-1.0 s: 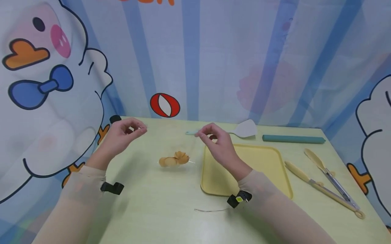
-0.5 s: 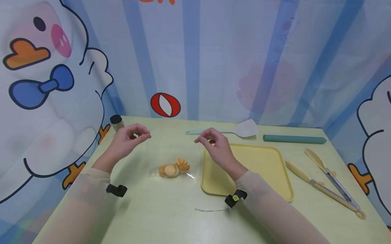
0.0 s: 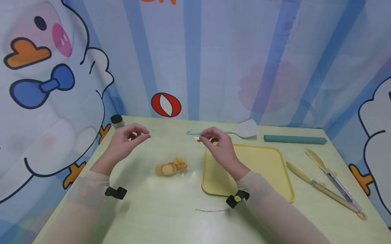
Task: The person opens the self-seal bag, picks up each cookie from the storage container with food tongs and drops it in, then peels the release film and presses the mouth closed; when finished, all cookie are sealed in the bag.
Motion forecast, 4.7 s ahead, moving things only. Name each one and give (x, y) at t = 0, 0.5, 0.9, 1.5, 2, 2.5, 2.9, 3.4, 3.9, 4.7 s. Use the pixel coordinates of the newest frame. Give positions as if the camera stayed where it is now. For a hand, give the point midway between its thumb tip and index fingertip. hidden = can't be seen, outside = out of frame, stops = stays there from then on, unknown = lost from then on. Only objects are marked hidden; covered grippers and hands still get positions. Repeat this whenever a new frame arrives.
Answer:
left hand: (153, 134) (152, 135) (152, 135) (153, 136) (156, 135) (156, 134) (156, 134) (162, 136) (165, 138) (157, 139)
right hand: (199, 136) (196, 138) (198, 137) (200, 137) (198, 138) (200, 137) (201, 135) (187, 142) (193, 140) (204, 142)

